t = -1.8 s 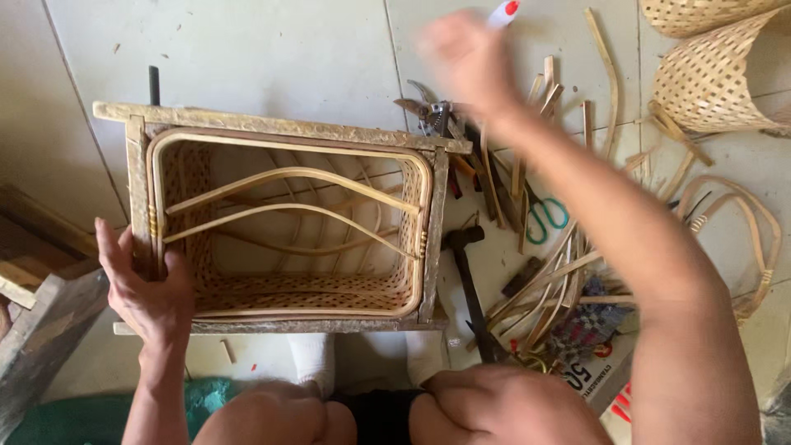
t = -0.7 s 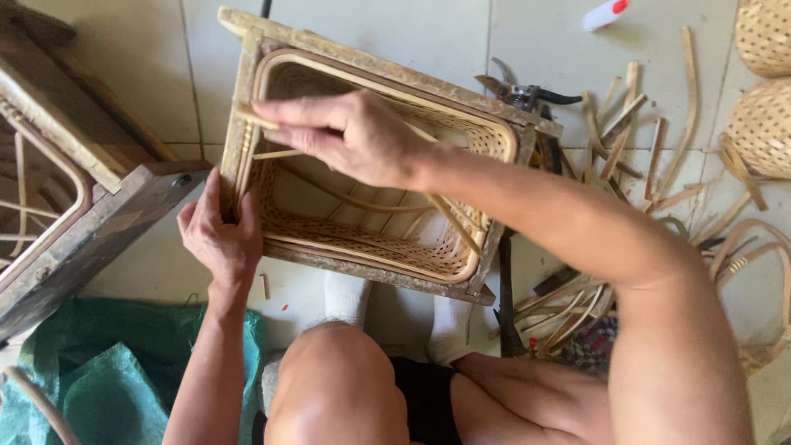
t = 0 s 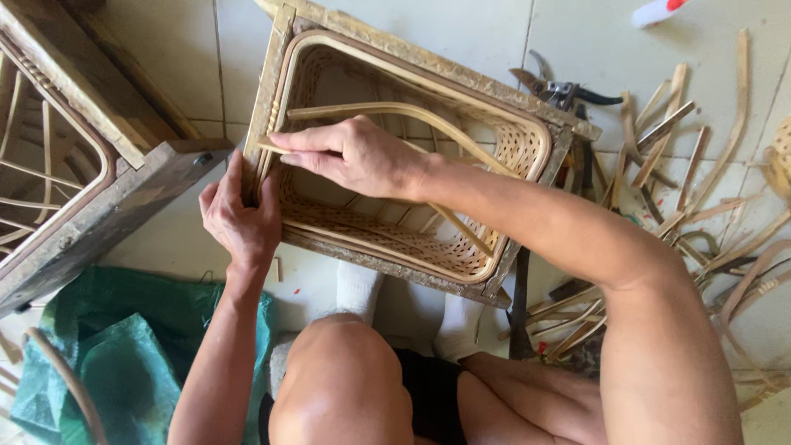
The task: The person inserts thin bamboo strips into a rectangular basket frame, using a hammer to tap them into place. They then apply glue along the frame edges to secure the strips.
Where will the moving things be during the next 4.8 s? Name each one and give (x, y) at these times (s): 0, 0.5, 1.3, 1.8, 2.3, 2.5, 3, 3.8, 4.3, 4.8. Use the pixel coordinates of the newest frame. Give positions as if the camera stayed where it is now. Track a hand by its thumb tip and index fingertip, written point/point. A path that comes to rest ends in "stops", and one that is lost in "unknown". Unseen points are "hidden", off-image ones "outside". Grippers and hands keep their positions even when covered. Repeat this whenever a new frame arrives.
wooden mold with woven basket: (403, 155) (407, 165) (410, 165) (429, 161) (414, 169) (415, 163) (422, 160) (425, 167) (453, 151) (425, 156)
long bent bamboo strip: (389, 183) (397, 200) (402, 179) (435, 178) stops
short bent bamboo strip: hidden hidden hidden hidden (687, 177) (623, 199) (549, 203) (532, 209) (542, 184) (542, 184)
left hand: (268, 181)/(237, 154) (267, 183)/(260, 152) (289, 185)/(249, 138) (466, 130)/(472, 46) (509, 107)/(490, 60) (511, 118)/(487, 71) (531, 121)/(500, 71) (500, 113)/(543, 95) (492, 188)/(507, 172) (450, 259)/(450, 248)
right hand: (293, 169)/(271, 149) (289, 179)/(277, 165) (379, 182)/(377, 167) (584, 128)/(594, 121) (703, 120)/(739, 86) (643, 126)/(652, 97) (566, 144)/(568, 119) (519, 142)/(524, 118) (641, 130)/(655, 117) (740, 154)/(726, 132)

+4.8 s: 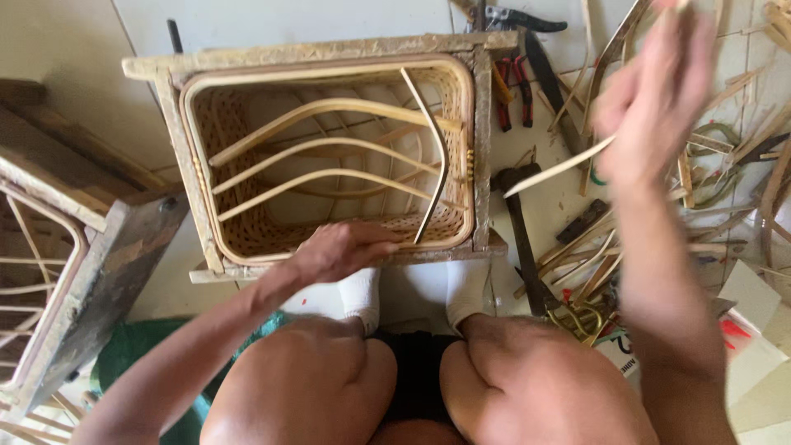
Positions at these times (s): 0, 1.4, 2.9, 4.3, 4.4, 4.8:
wooden mold with woven basket: (331, 158) (349, 159) (340, 157) (334, 161) stops
hammer: (522, 229) (522, 229) (502, 133) (504, 130) (508, 151) (513, 224)
short bent bamboo strip: (618, 136) (422, 168) (402, 158) stops
left hand: (389, 254)/(394, 241) (360, 127)/(369, 85) (360, 74)/(332, 41) stops
right hand: (663, 46)/(643, 23) (395, 107)/(394, 82) (508, 158)/(497, 153) (514, 152)/(506, 156) (515, 172)/(506, 175) (512, 242)/(514, 219)

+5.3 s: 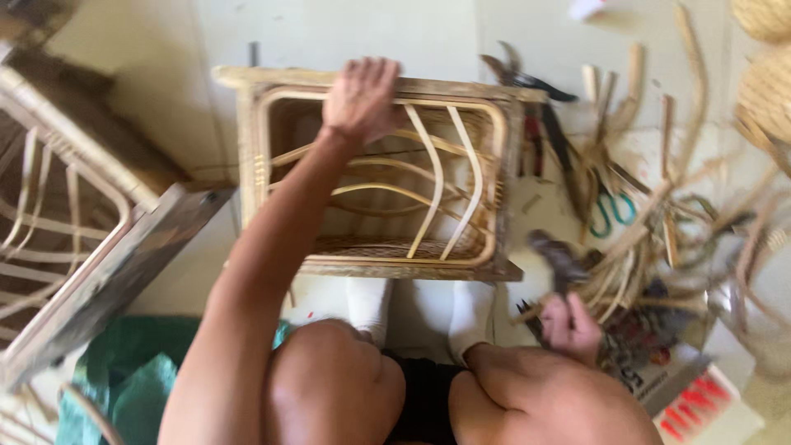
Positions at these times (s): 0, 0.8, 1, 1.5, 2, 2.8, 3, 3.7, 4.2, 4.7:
wooden mold with woven basket: (377, 179) (397, 176) (399, 178) (393, 174) (362, 176) (384, 187) (387, 180) (391, 179) (386, 175) (397, 183)
hammer: (560, 282) (206, 131) (230, 134) (596, 256) (539, 254) (553, 253) stops
short bent bamboo strip: hidden hidden hidden hidden hidden (638, 124) (576, 158) (417, 192) (412, 189) (438, 167)
left hand: (405, 117)/(391, 64) (407, 93)/(404, 78) (409, 99)/(406, 82) (394, 105)/(405, 62) (396, 109)/(388, 73) (401, 123)/(407, 60) (409, 119)/(414, 47) (406, 113)/(411, 50) (400, 92)/(424, 69) (370, 162)/(378, 114)
right hand: (556, 301)/(547, 307) (256, 141)/(254, 121) (279, 147)/(277, 127) (587, 272)/(588, 272) (521, 262)/(530, 259) (654, 88)/(661, 65) (590, 99)/(602, 60) (412, 130)/(416, 107) (406, 129)/(403, 114) (573, 105)/(569, 98)

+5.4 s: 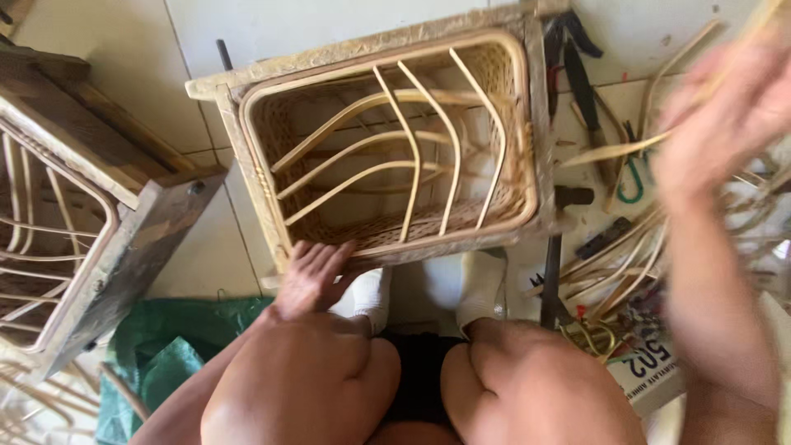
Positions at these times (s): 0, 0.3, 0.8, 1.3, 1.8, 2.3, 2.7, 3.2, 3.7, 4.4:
wooden mold with woven basket: (389, 146) (384, 145) (384, 147) (409, 149) (397, 143) (393, 140) (393, 139) (397, 140) (396, 145) (412, 132)
short bent bamboo strip: (680, 124) (404, 143) (390, 159) (395, 167) (388, 142) stops
short bent bamboo strip: hidden hidden hidden hidden (699, 46) (687, 77) (711, 105) (350, 160) (365, 169) (358, 155)
left hand: (355, 272)/(349, 240) (359, 268)/(351, 243) (337, 241)/(341, 212) (332, 81)/(359, 72) (346, 272)/(340, 232) (347, 266)/(342, 231) (347, 269)/(336, 239) (343, 272)/(327, 244) (295, 206)/(282, 179) (276, 82)/(308, 64)
right hand: (712, 57)/(738, 28) (370, 75)/(365, 40) (353, 103)/(347, 75) (360, 112)/(356, 93) (658, 44)/(700, 33) (660, 91)/(680, 70) (720, 59)/(741, 19) (307, 116)/(303, 82) (320, 119)/(314, 87) (325, 131)/(325, 92)

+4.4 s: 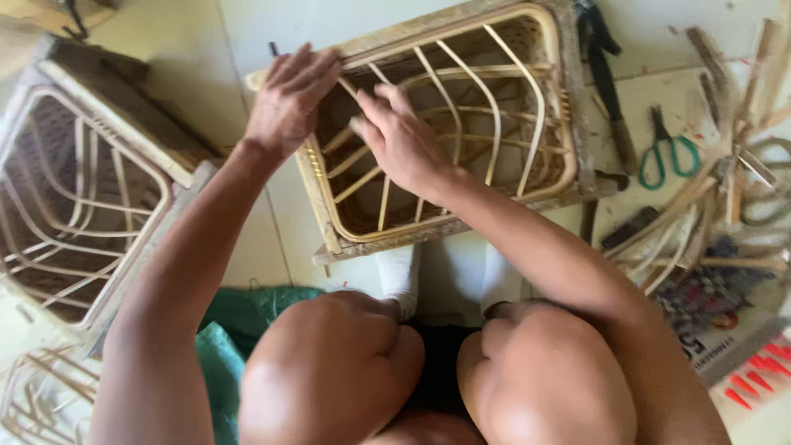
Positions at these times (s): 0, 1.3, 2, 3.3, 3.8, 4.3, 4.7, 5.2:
wooden mold with woven basket: (439, 126) (415, 130) (410, 132) (409, 135) (419, 134) (417, 135) (406, 139) (397, 148)
hammer: (590, 220) (461, 254) (537, 231) (611, 212) (380, 267) (308, 188) (375, 117) (366, 68)
short bent bamboo strip: (386, 148) (364, 154) stops
left hand: (311, 78)/(342, 61) (349, 262)/(370, 237) (352, 262)/(372, 236) (320, 232)/(311, 204) (270, 226)/(305, 211) (267, 224)/(303, 211) (285, 202)/(276, 185) (221, 107)/(215, 91)
right hand: (359, 123)/(360, 86) (472, 271)/(463, 242) (538, 252)/(536, 219) (604, 231)/(596, 231) (391, 284)/(368, 253) (302, 200)/(295, 176) (371, 141)/(372, 144) (364, 89)/(366, 93)

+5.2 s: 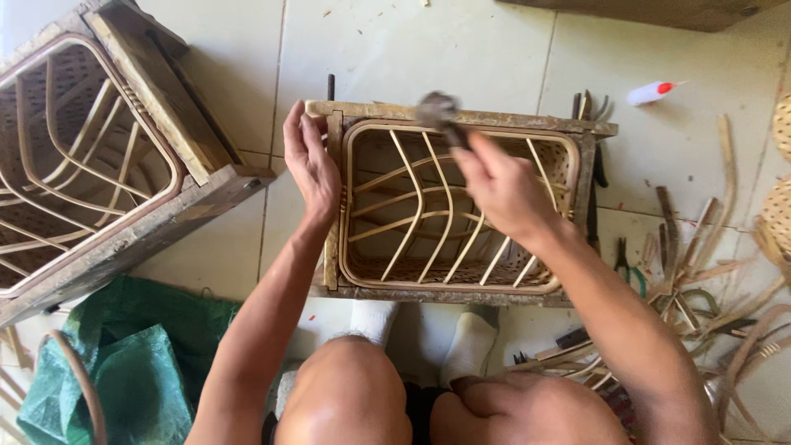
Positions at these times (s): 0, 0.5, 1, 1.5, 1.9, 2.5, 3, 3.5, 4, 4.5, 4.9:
wooden mold with woven basket: (457, 208) (454, 215) (461, 215) (456, 213) (456, 213) (464, 232) (442, 183) (436, 207) (412, 196) (378, 195) (364, 183)
second wooden mold with ribbed basket: (74, 161) (74, 161) (74, 161) (74, 161) (72, 175) (149, 235) stops
hammer: (457, 136) (488, 132) (612, 149) (632, 211) (662, 284) (627, 318) (595, 343) (569, 340) (564, 338) stops
left hand: (307, 118)/(301, 100) (363, 92)/(358, 86) (444, 80)/(414, 109) (147, 244)/(155, 259) (123, 190)/(130, 248) (348, 263)/(315, 222) (314, 123)/(312, 127) (433, 340)/(430, 296) (414, 303)/(412, 284) (321, 288)/(322, 263) (405, 286)/(411, 259)
right hand: (462, 156)/(456, 157) (492, 152)/(483, 153) (608, 167)/(596, 158) (612, 213)/(615, 222) (639, 289)/(636, 286) (615, 325)/(606, 331) (586, 352)/(581, 351) (563, 345)/(573, 338) (551, 345)/(564, 344) (546, 343)/(560, 347) (545, 343)/(560, 349)

